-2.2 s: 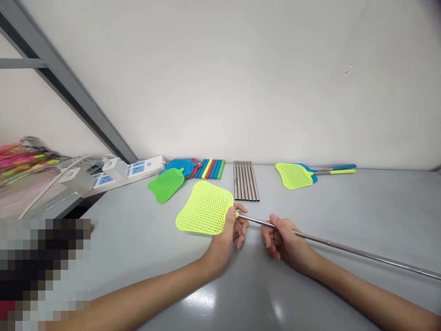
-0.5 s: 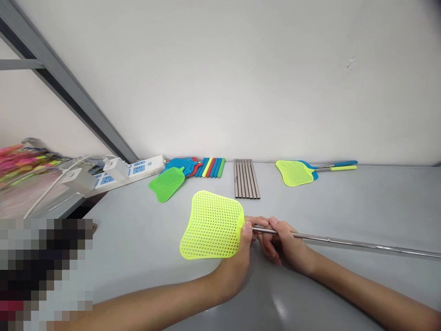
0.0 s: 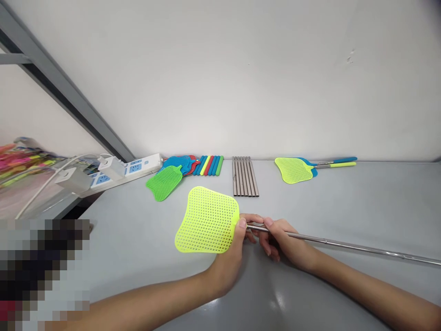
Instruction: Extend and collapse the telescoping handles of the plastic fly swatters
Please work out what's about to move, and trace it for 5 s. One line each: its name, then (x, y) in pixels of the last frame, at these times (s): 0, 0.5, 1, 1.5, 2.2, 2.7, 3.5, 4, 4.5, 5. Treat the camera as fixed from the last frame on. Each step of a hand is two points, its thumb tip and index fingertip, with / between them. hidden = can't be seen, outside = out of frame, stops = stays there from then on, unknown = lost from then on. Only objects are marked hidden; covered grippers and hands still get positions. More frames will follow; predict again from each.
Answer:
neon yellow telescoping fly swatter: (209, 221) (208, 220) (209, 219) (205, 222) (206, 218) (195, 219) stops
left hand: (244, 220)/(259, 221) (252, 227)/(260, 225) (250, 222)/(258, 229) (258, 223)/(258, 236) (247, 215)/(259, 232) (226, 208)/(243, 218) (229, 211)/(249, 218) (231, 209)/(248, 216) (223, 205)/(239, 213) (229, 207)/(244, 215)
right hand: (264, 217)/(269, 256) (262, 217)/(271, 252) (260, 219)/(270, 248) (258, 224)/(270, 252) (260, 217)/(266, 249) (274, 209)/(281, 237) (291, 205)/(303, 230) (288, 203)/(299, 229) (308, 195)/(309, 223) (290, 200)/(304, 223)

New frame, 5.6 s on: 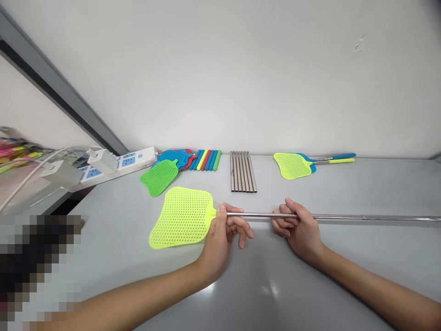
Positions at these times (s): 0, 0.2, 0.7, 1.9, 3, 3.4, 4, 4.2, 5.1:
neon yellow telescoping fly swatter: (184, 217) (184, 216) (190, 214) (168, 235) (180, 223) (176, 222) (169, 252) (169, 252) (172, 248)
left hand: (225, 205)/(242, 214) (225, 207)/(243, 216) (229, 207)/(248, 216) (259, 226)/(250, 262) (238, 206)/(246, 238) (224, 203)/(228, 231) (243, 218)/(233, 246) (244, 220)/(233, 246) (251, 225)/(240, 255)
right hand: (286, 199)/(298, 224) (285, 202)/(298, 225) (279, 203)/(293, 229) (266, 224)/(279, 261) (273, 206)/(289, 234) (287, 202)/(297, 227) (280, 209)/(294, 236) (277, 213)/(292, 240) (270, 221)/(280, 255)

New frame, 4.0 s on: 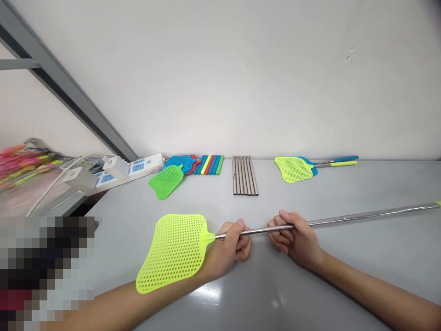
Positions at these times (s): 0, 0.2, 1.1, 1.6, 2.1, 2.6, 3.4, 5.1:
neon yellow telescoping fly swatter: (176, 250) (176, 250) (179, 247) (183, 240) (183, 229) (181, 222) (193, 212) (193, 215)
left hand: (245, 220)/(236, 247) (246, 221)/(236, 247) (252, 226)/(242, 255) (251, 220)/(241, 247) (221, 206)/(235, 229) (215, 204)/(231, 212) (225, 203)/(234, 221) (312, 302)/(337, 329)
right hand: (280, 211)/(295, 237) (278, 214)/(293, 241) (271, 222)/(281, 256) (269, 218)/(284, 251) (270, 219)/(287, 249) (269, 217)/(285, 247) (271, 215)/(288, 241) (274, 209)/(286, 234)

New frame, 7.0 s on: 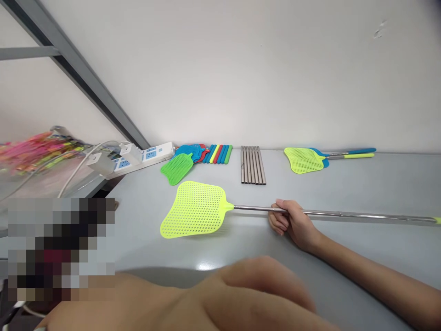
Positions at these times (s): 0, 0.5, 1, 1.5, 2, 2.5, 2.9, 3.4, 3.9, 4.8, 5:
neon yellow telescoping fly swatter: (196, 210) (194, 210) (194, 209) (192, 193) (200, 191) (201, 194) (207, 198) (213, 203) (215, 198) (207, 199) (208, 205)
right hand: (275, 201)/(289, 225) (276, 201)/(289, 225) (275, 201)/(288, 226) (277, 200)/(291, 223) (280, 197)/(293, 224) (283, 197)/(294, 229) (283, 198)/(292, 231) (279, 200)/(287, 237) (280, 197)/(291, 226) (293, 193)/(300, 216) (291, 196)/(296, 219)

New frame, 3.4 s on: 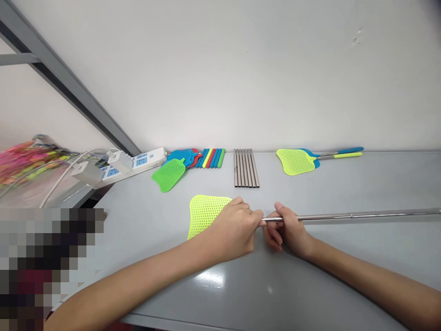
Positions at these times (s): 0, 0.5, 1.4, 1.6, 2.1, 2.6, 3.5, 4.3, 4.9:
neon yellow telescoping fly swatter: (205, 211) (207, 205) (199, 207) (201, 213) (202, 214) (204, 204) (200, 192) (204, 200) (205, 200)
left hand: (253, 224)/(250, 232) (261, 216)/(250, 226) (254, 212)/(241, 225) (257, 216)/(243, 229) (260, 217)/(246, 230) (262, 212)/(245, 224) (248, 209)/(232, 217) (252, 212)/(240, 224) (252, 211)/(240, 223)
right hand: (272, 204)/(281, 242) (272, 201)/(285, 229) (286, 196)/(293, 219) (284, 199)/(290, 223) (280, 200)/(283, 226) (275, 197)/(289, 221) (274, 201)/(284, 229) (274, 201)/(280, 231) (273, 199)/(279, 230)

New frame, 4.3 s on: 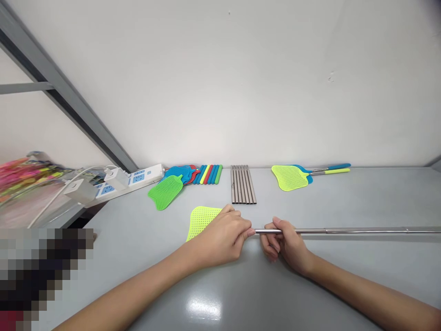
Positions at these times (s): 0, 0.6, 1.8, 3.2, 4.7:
neon yellow telescoping fly swatter: (203, 219) (204, 219) (206, 219) (208, 218) (197, 228)
left hand: (251, 230)/(240, 244) (251, 229)/(240, 243) (254, 231)/(243, 244) (251, 232)/(240, 240) (245, 243)/(243, 241)
right hand: (272, 218)/(280, 250) (271, 217)/(278, 249) (269, 218)/(275, 252) (272, 217)/(282, 244) (265, 219)/(281, 238)

